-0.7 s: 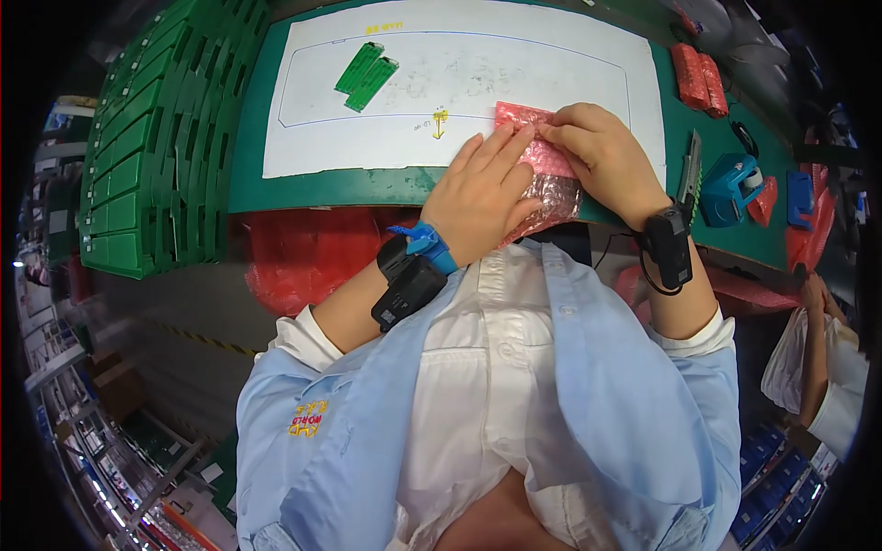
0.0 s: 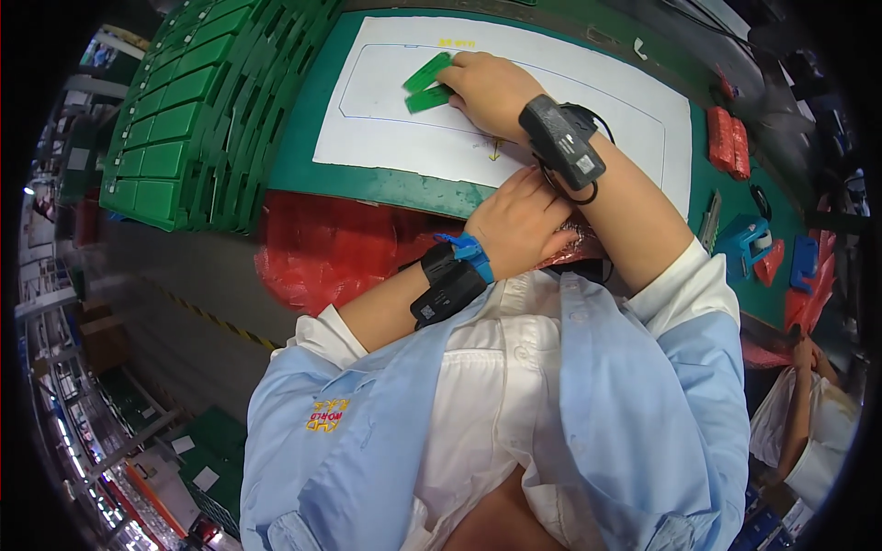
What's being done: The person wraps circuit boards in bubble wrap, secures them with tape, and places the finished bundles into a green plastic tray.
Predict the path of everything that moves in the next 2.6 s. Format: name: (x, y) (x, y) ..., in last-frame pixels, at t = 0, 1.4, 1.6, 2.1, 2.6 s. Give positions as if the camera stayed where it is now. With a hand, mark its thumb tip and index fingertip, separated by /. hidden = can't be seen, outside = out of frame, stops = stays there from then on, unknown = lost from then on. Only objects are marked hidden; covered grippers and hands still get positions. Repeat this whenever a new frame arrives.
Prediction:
green circuit board: (434, 96) (594, 163) (594, 167) stops
right hand: (460, 95)/(444, 77) (609, 186)/(614, 160) stops

